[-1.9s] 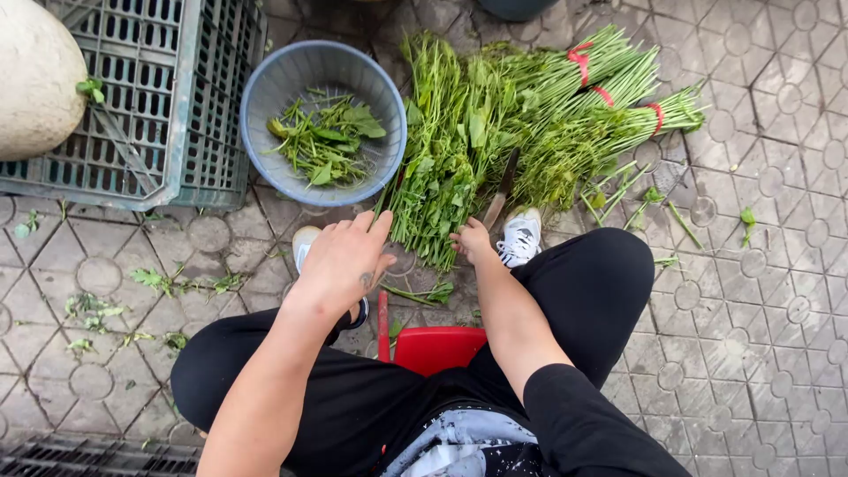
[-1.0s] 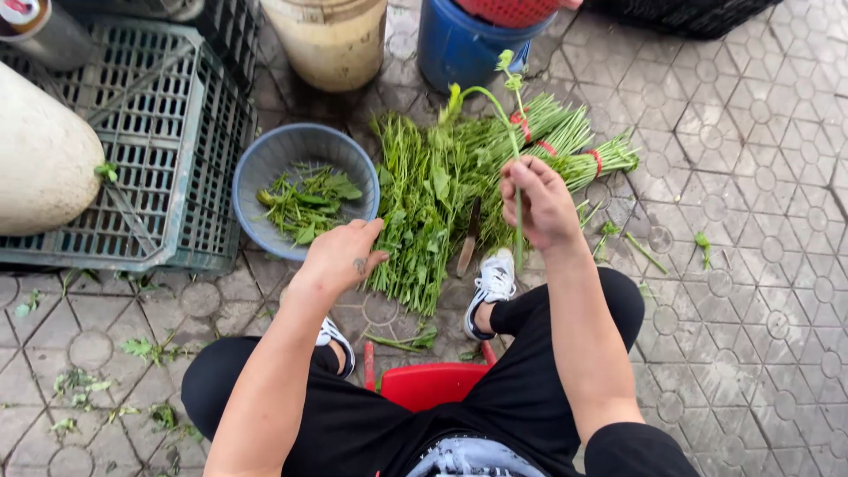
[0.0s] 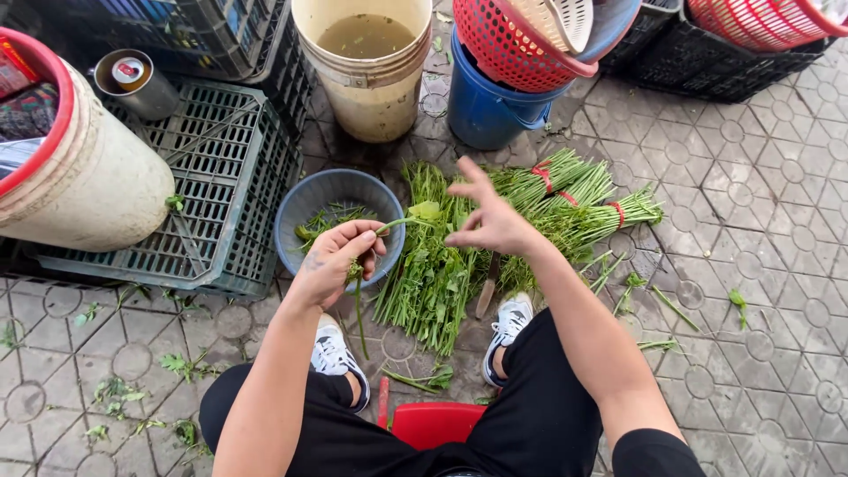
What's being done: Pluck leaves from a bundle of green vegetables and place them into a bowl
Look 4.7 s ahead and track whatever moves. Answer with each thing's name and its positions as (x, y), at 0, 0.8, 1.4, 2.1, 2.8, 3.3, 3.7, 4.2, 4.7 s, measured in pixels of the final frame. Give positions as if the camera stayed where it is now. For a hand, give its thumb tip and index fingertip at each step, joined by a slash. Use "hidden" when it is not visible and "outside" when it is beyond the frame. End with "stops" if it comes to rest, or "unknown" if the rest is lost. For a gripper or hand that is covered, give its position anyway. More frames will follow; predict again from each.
long curved green vegetable stem: (360, 258) (348, 258) (380, 251) (377, 259) (361, 265) (372, 252) (377, 245) (360, 216) (384, 240)
left hand: (371, 235)/(384, 227) (344, 258)/(351, 261) (378, 243)/(385, 263) (376, 259)/(383, 263) (366, 257)/(376, 260) (377, 251)/(389, 250) (377, 242)/(385, 239) (336, 211)/(345, 203) (385, 221)/(392, 215)
right hand: (447, 244)/(465, 158) (521, 205)/(518, 210) (419, 254)/(415, 250) (396, 243)/(393, 240) (475, 144)/(473, 141) (386, 236)/(383, 233) (385, 235)/(382, 233) (470, 234)/(476, 237) (516, 219)/(521, 217)

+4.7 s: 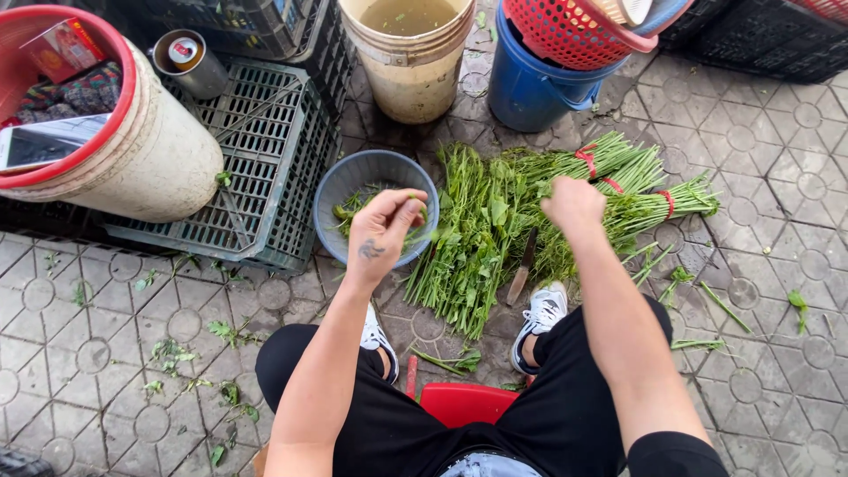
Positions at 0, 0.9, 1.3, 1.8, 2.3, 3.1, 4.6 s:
long curved green vegetable stem: (416, 220) (446, 210) (435, 239) (429, 245) (432, 259) (207, 134) (190, 188)
left hand: (418, 200)/(425, 195) (438, 230)/(443, 229) (429, 249)/(427, 256) (420, 256)/(420, 266) (428, 267)/(425, 279) (240, 114)/(173, 94) (198, 184)/(163, 177)
right hand: (552, 206)/(558, 204) (523, 210)/(517, 181) (538, 190)/(530, 188) (467, 223)/(461, 216) (533, 126)/(528, 119) (452, 206)/(443, 189) (464, 231)/(458, 209)

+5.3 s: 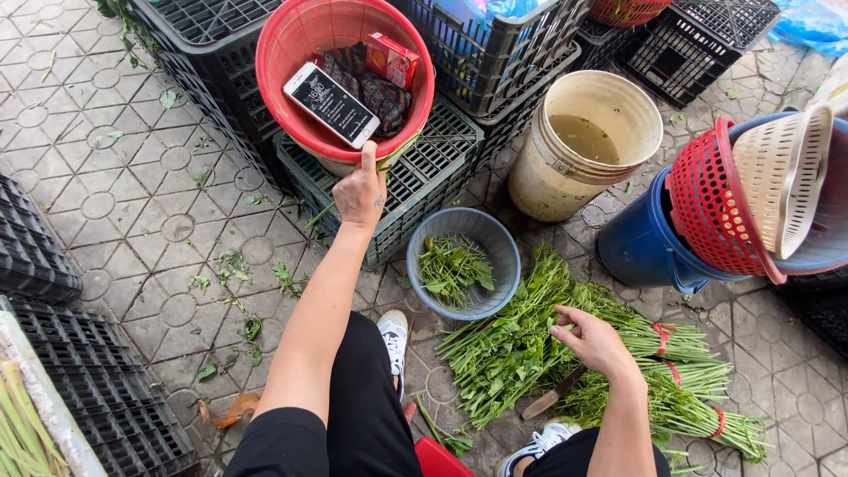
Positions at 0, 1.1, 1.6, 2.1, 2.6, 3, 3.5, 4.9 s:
long curved green vegetable stem: (384, 162) (486, 213) (538, 318) (539, 318) (505, 255) (507, 255) (501, 290) hidden
left hand: (389, 164)/(373, 145) (484, 225)/(483, 226) (542, 316)/(537, 326) (538, 305)/(542, 312) (504, 252)/(513, 257) (509, 259)/(508, 252) (524, 308)/(518, 300) (460, 473)/(483, 443)
right hand: (552, 333)/(555, 310) (580, 301)/(593, 276) (584, 298)/(576, 283) (572, 287)/(565, 283) (497, 352)/(494, 354) (506, 357)/(522, 365) (552, 316)/(552, 301) (608, 279)/(608, 265)

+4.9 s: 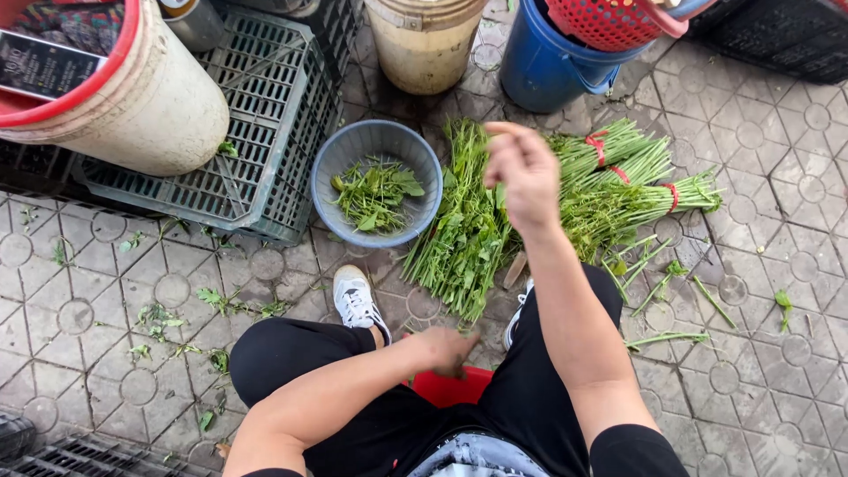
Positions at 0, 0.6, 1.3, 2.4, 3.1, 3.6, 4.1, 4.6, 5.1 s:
green vegetable stem with broad leaves: hidden hidden (508, 232) (458, 184) (434, 193) (454, 222) (461, 218) (416, 212) (424, 208)
left hand: (464, 380)/(475, 342) (450, 341)/(456, 313) (450, 287)/(453, 255) (439, 167)/(439, 159) (435, 197)/(451, 201) (447, 229)/(461, 217) (456, 237)/(464, 211) (417, 222)/(427, 214) (430, 214)/(438, 216)
right hand: (498, 140)/(491, 124) (501, 238)/(499, 238) (497, 251)/(500, 253) (467, 243)/(471, 238) (541, 174)/(538, 166) (495, 208)/(495, 203) (483, 185)/(477, 183) (604, 103)/(599, 100) (469, 147)/(450, 146)

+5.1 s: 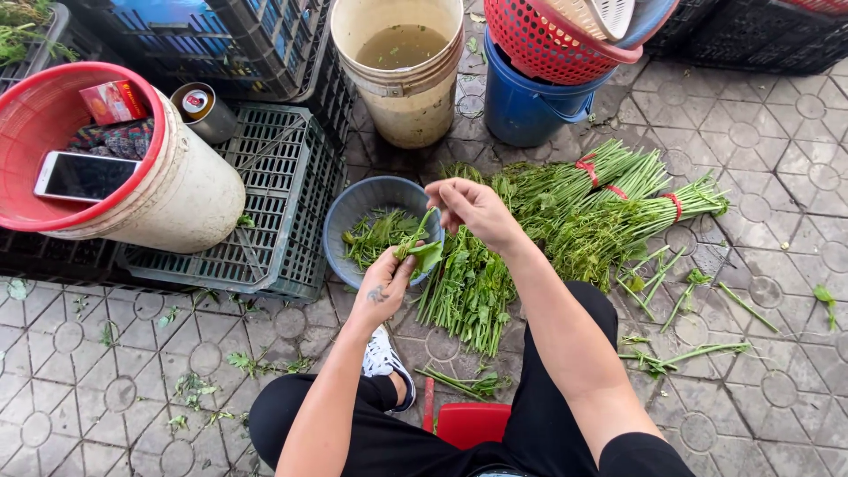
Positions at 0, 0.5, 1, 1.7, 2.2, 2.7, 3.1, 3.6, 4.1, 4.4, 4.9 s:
green vegetable stem with broad leaves: (411, 248) (419, 253) (394, 264) (371, 242) (389, 275) (405, 265) (419, 264) (427, 284) (397, 285) (403, 270) (418, 281)
left hand: (415, 252)/(424, 254) (428, 253)/(443, 251) (376, 240)/(396, 230) (362, 238)/(385, 238) (426, 269)/(435, 258) (445, 275)/(445, 249) (437, 275)/(439, 251) (437, 292)/(442, 257) (427, 282)/(439, 265) (425, 275)/(426, 256) (427, 268)/(422, 250)
right hand: (443, 188)/(426, 190) (414, 227)/(413, 227) (422, 330)/(424, 326) (496, 330)/(501, 328) (553, 205)/(548, 198) (474, 263)/(471, 256) (460, 251)/(457, 248) (484, 188)/(475, 182) (426, 231)/(416, 222) (446, 238)/(440, 220) (424, 260)/(419, 256)

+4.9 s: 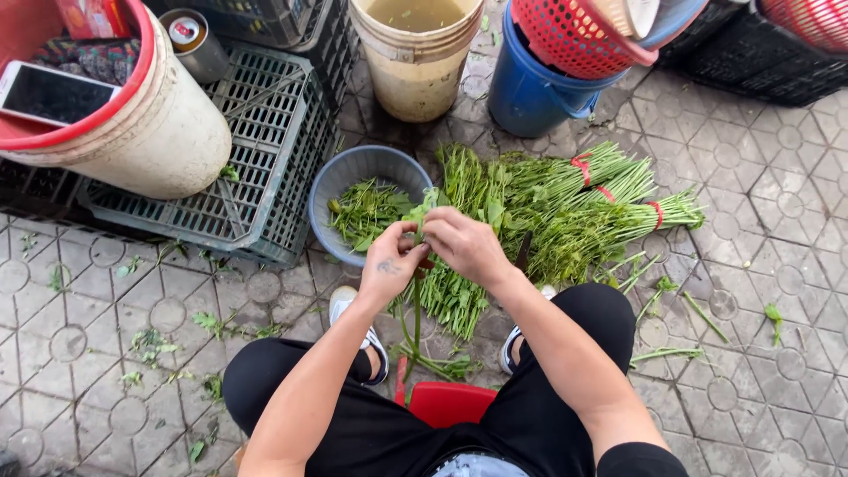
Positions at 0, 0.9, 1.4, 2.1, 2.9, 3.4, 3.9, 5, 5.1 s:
green vegetable stem with broad leaves: (417, 258) (415, 239) (407, 246) (419, 245) (404, 226) (406, 251) (421, 236) (382, 261) (385, 259)
left hand: (428, 246)/(425, 228) (423, 240)/(418, 221) (413, 237)/(410, 218) (429, 241)/(429, 220) (420, 231)/(412, 205) (438, 249)/(437, 246) (433, 242)/(425, 241) (424, 259)/(430, 253) (429, 260)/(434, 255)
right hand: (426, 238)/(421, 233) (475, 184)/(471, 183) (488, 152)/(496, 134) (445, 192)/(443, 194) (485, 258)/(499, 263) (454, 241)/(460, 239) (446, 228)/(444, 228) (442, 256)/(450, 254) (447, 256)/(452, 259)

